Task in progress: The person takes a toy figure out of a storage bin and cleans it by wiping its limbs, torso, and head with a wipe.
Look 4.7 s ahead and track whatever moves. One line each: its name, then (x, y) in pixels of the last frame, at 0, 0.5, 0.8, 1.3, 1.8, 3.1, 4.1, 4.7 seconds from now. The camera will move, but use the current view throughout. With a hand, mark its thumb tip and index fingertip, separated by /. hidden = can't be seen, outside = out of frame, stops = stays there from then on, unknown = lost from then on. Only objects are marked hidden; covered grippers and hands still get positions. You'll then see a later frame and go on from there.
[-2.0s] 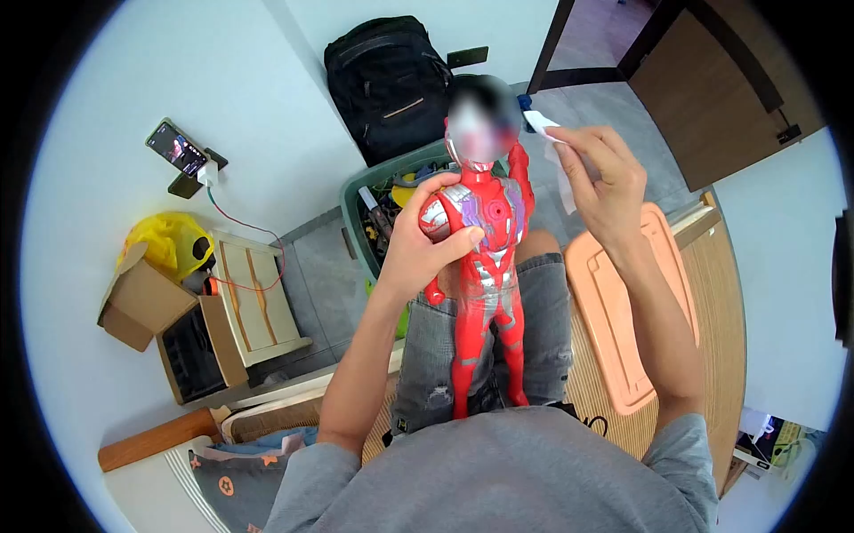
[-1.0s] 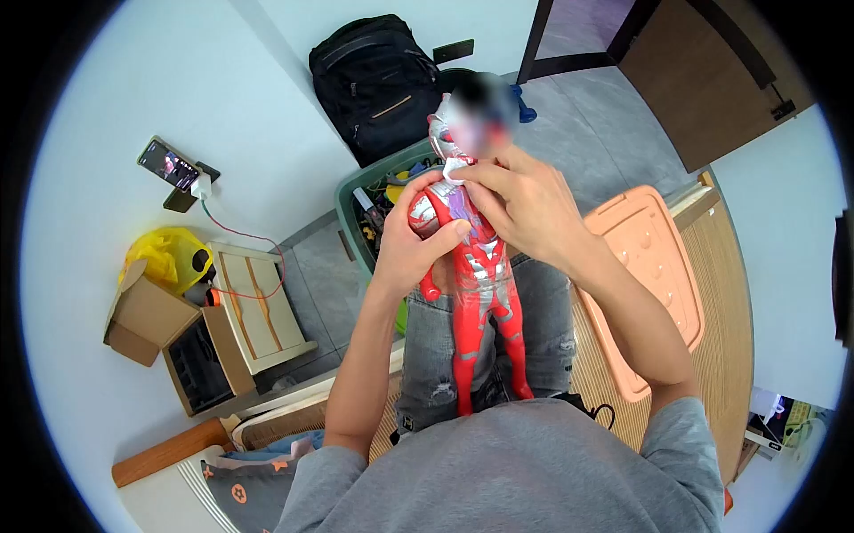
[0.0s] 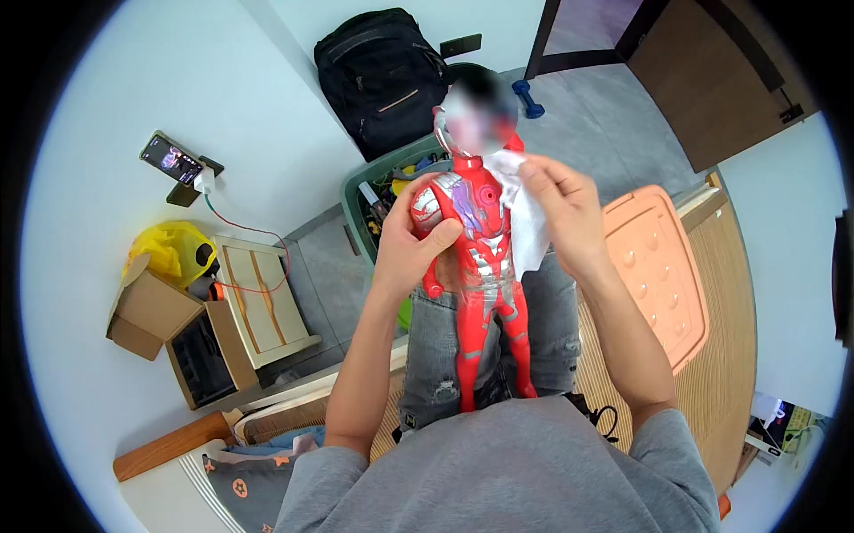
red and silver action figure: (486, 256) (488, 277) (488, 277) (488, 277) (488, 277) (485, 244) (470, 270) (460, 270)
white wipe: (522, 207) (519, 213) (502, 216) (504, 242) (542, 233) (426, 244) (470, 216) (463, 215)
left hand: (462, 220)/(441, 178) (494, 250)/(482, 203) (480, 236)/(478, 217) (471, 236)/(469, 224) (446, 226)/(436, 201) (446, 306)/(443, 247) (452, 266)/(443, 229) (446, 245)/(434, 202)
right hand: (518, 173)/(503, 163) (550, 172)/(521, 147) (548, 183)/(524, 160) (528, 244)/(512, 209) (544, 239)/(548, 206) (464, 298)/(438, 267) (493, 255)/(477, 232) (485, 253)/(469, 239)

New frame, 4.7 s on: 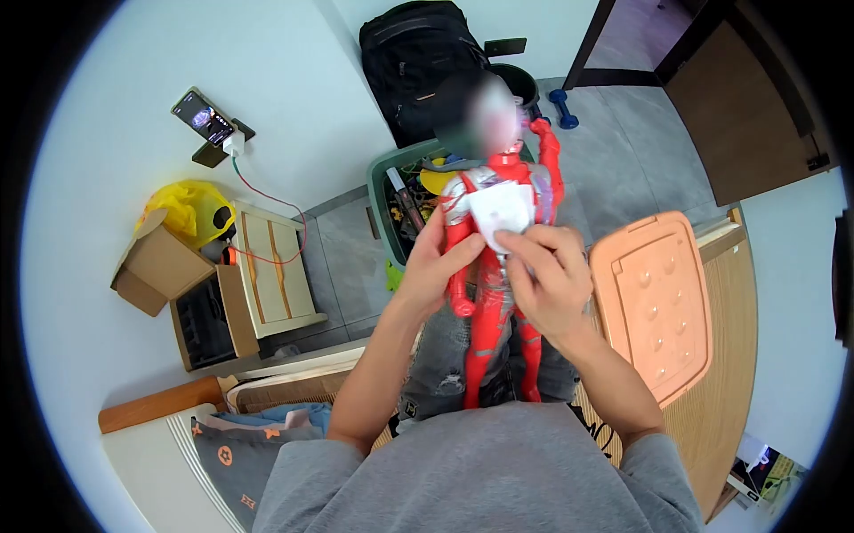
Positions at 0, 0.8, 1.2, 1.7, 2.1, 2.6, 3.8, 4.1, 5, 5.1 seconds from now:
red and silver action figure: (494, 264) (492, 257) (497, 258) (502, 264) (502, 258) (501, 257) (488, 265) (488, 262) (475, 263) (473, 263)
white wipe: (502, 211) (517, 202) (494, 252) (509, 233) (543, 211) (534, 227) (500, 234) (531, 248) (560, 220) (570, 155)
left hand: (480, 238)/(471, 194) (456, 239)/(458, 211) (475, 255)/(462, 218) (477, 256)/(463, 217) (478, 253)/(464, 214) (481, 252)/(469, 217) (466, 257)/(463, 224) (471, 343)/(461, 232) (487, 317)/(461, 240) (484, 320)/(462, 241)
right hand: (517, 251)/(506, 234) (529, 252)/(520, 233) (519, 279)/(511, 265) (513, 269)/(514, 251) (532, 241)/(537, 226) (518, 239)/(530, 221) (509, 258)/(508, 237) (539, 248)/(525, 234) (571, 226)/(567, 218) (581, 186)/(576, 167)

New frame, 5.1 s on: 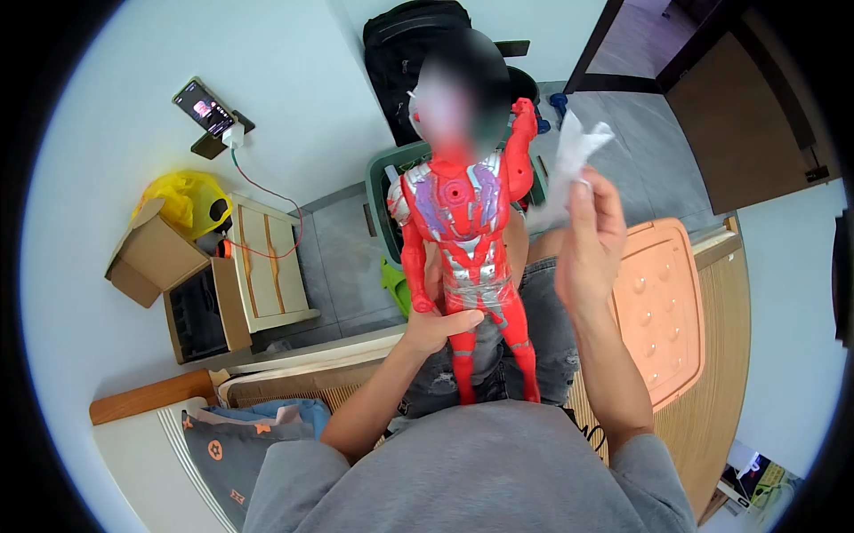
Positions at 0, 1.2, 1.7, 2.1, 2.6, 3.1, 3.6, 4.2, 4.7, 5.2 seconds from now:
red and silver action figure: (471, 261) (470, 263) (494, 270) (495, 274) (486, 274) (482, 275) (480, 275) (462, 260) (467, 255) (468, 256)
white wipe: (571, 157) (498, 157) (527, 133) (528, 135) (555, 119) (507, 122) (508, 121) (496, 194) (494, 203) (490, 211)
left hand: (480, 319)/(460, 240) (431, 189)/(373, 121) (513, 190)/(505, 115) (512, 192)/(505, 114) (522, 175)/(504, 118) (514, 178)/(503, 143) (514, 179)/(499, 157) (469, 161)/(469, 149) (471, 168)/(475, 140) (470, 166)/(472, 143)
right hand: (582, 189)/(577, 169) (493, 194)/(509, 186) (531, 145)/(553, 126) (550, 136)/(555, 137) (585, 129)/(574, 130) (539, 114)/(545, 94) (554, 109)/(548, 99) (489, 202)/(500, 188) (492, 210)/(498, 200) (489, 215)/(492, 204)

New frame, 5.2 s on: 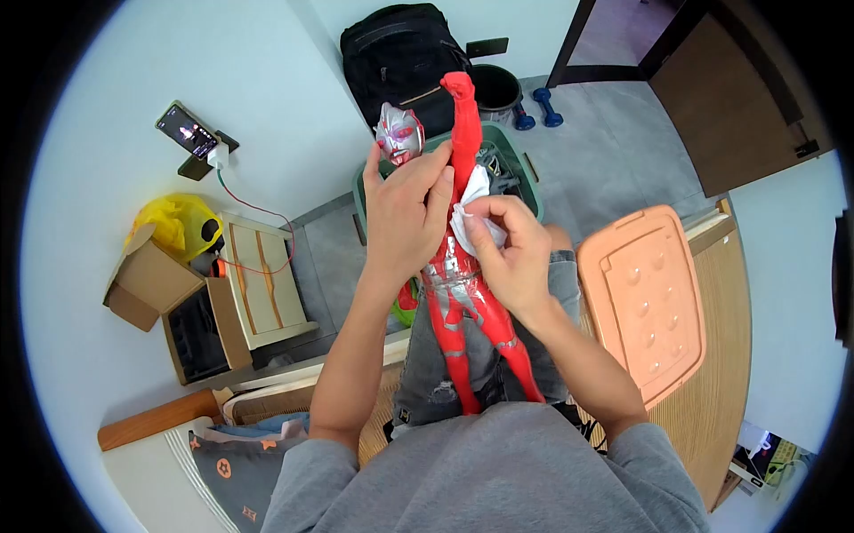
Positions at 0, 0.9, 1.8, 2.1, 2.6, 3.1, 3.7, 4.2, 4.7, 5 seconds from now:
red and silver action figure: (452, 264) (447, 266) (448, 271) (451, 269) (451, 266) (445, 258) (486, 266) (460, 275) (445, 270) (440, 273)
white wipe: (471, 216) (468, 243) (487, 248) (580, 221) (504, 226) (449, 265) (485, 257) (457, 253) (429, 238) (429, 237)
left hand: (448, 173)/(448, 149) (450, 188)/(443, 154) (450, 191)/(440, 156) (450, 192)/(438, 157) (449, 193)/(438, 158) (460, 200)/(436, 158) (490, 209)/(466, 145) (400, 210)/(414, 167) (380, 196)/(397, 163) (376, 201)/(407, 162)
right hand: (470, 220)/(473, 209) (469, 255)/(470, 242) (512, 240)/(512, 231) (632, 222)/(640, 207) (541, 218)/(542, 193) (451, 271)/(469, 228) (502, 238)/(514, 223) (470, 243)/(480, 235) (442, 223)/(456, 214) (428, 223)/(451, 224)

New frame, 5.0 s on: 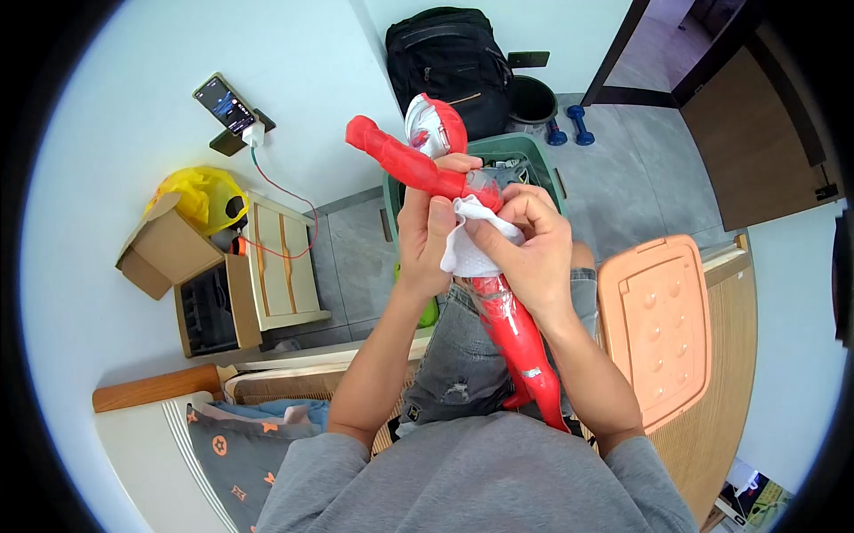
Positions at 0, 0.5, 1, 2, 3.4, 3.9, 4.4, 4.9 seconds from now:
red and silver action figure: (484, 276) (494, 272) (497, 267) (495, 265) (488, 273) (466, 273) (448, 279) (445, 275)
white wipe: (474, 240) (512, 225) (503, 192) (487, 191) (471, 191) (465, 187) (448, 202) (468, 192)
left hand: (434, 199)/(463, 165) (471, 199)/(470, 167) (471, 195)/(476, 159) (365, 516)/(411, 480) (454, 213)/(427, 159) (429, 179)/(436, 160) (418, 191)/(420, 171) (412, 186)/(435, 163)
right hand: (474, 226)/(495, 230) (520, 211)/(523, 206) (513, 172)/(504, 166) (503, 179)/(483, 164) (487, 180)/(468, 173) (476, 180)/(450, 170) (447, 198)/(433, 178) (468, 183)/(461, 163)

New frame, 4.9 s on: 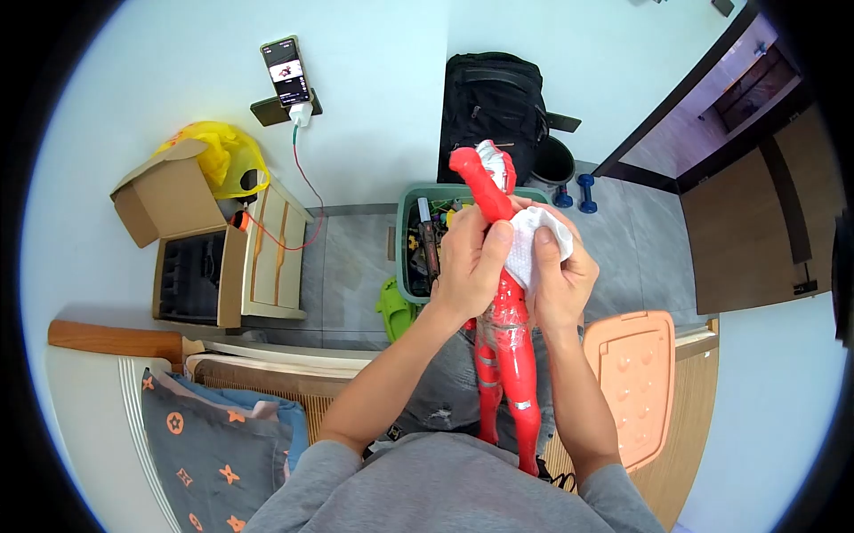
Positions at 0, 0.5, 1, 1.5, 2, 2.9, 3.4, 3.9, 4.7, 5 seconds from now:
white wipe: (534, 240) (557, 236) (549, 242) (548, 259) (547, 258) (544, 262) (546, 257) (543, 236) (537, 269) (537, 270)
left hand: (504, 223)/(518, 207) (537, 244)/(528, 214) (522, 233)/(519, 216) (510, 227)/(515, 212) (515, 227)/(519, 214) (505, 225)/(513, 213) (509, 224)/(518, 213) (511, 228)/(510, 207) (518, 229)/(516, 210) (522, 229)/(523, 215)
right hand: (537, 232)/(533, 214) (560, 227)/(558, 217) (552, 226)/(541, 218) (540, 246)/(534, 233) (543, 241)/(537, 229) (538, 244)/(531, 231) (540, 244)/(534, 233) (540, 229)/(538, 222) (532, 272)/(536, 256) (526, 270)/(535, 257)

